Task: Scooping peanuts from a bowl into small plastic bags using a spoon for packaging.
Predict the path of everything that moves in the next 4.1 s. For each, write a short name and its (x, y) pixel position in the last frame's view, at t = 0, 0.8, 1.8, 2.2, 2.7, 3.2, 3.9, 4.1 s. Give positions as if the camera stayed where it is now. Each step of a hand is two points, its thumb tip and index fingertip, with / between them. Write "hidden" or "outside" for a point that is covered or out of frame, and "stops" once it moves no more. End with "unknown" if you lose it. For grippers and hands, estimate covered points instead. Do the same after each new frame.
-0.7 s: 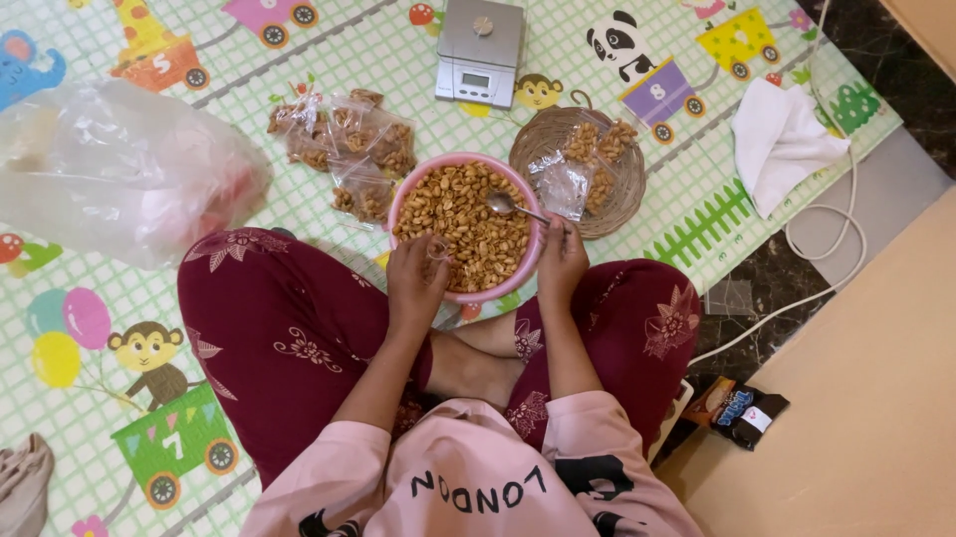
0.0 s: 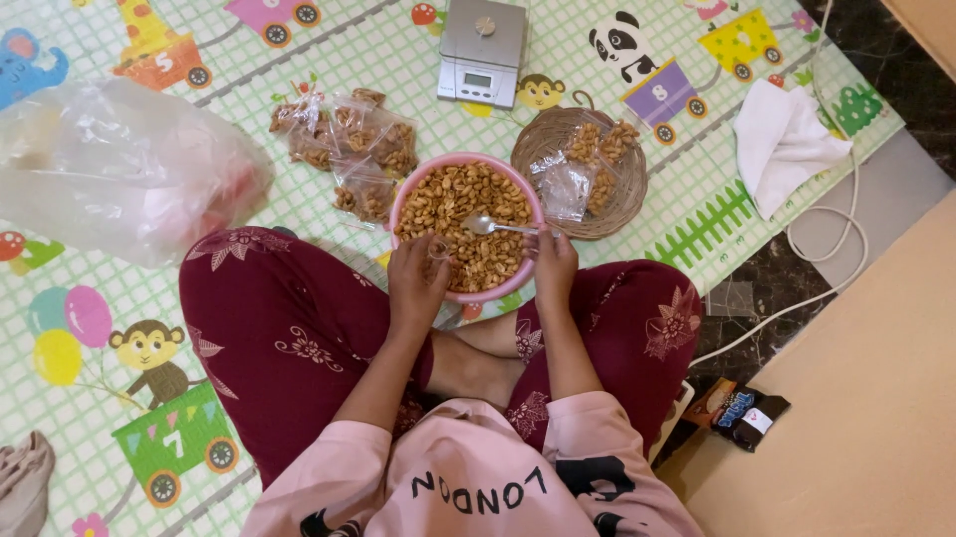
metal spoon: (505, 227) (526, 225) (509, 237) (505, 239) (492, 244) (482, 247) (510, 241) (507, 242)
right hand: (544, 229)/(536, 226) (549, 225)/(540, 226) (535, 233)/(526, 231) (539, 231)/(528, 230) (523, 239)/(511, 238) (511, 241)/(499, 241) (529, 228)/(524, 233) (536, 232)/(526, 233)

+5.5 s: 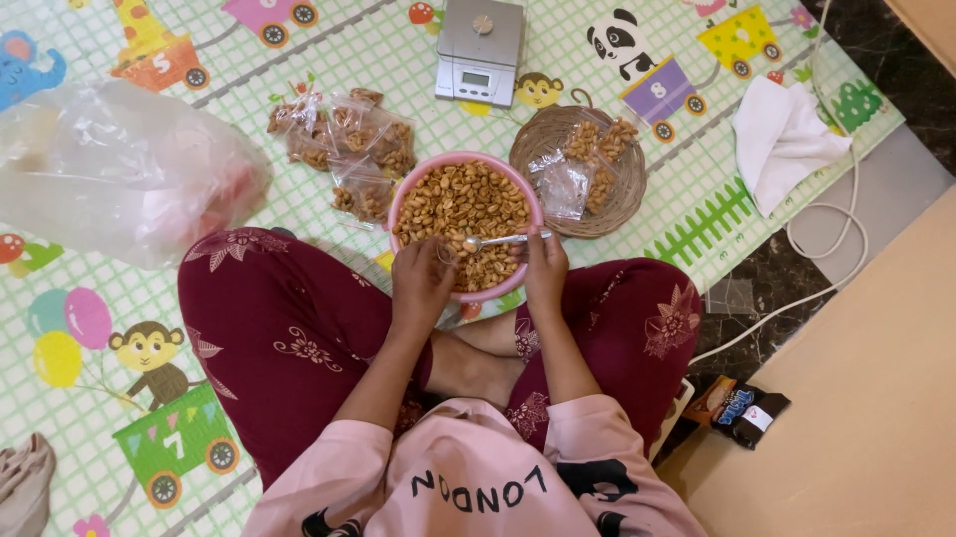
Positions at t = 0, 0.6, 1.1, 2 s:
metal spoon: (497, 240) (481, 247) (503, 240) (473, 251)
right hand: (535, 229)/(522, 231) (516, 237)/(503, 236) (541, 231)/(530, 232) (495, 252)/(491, 243)

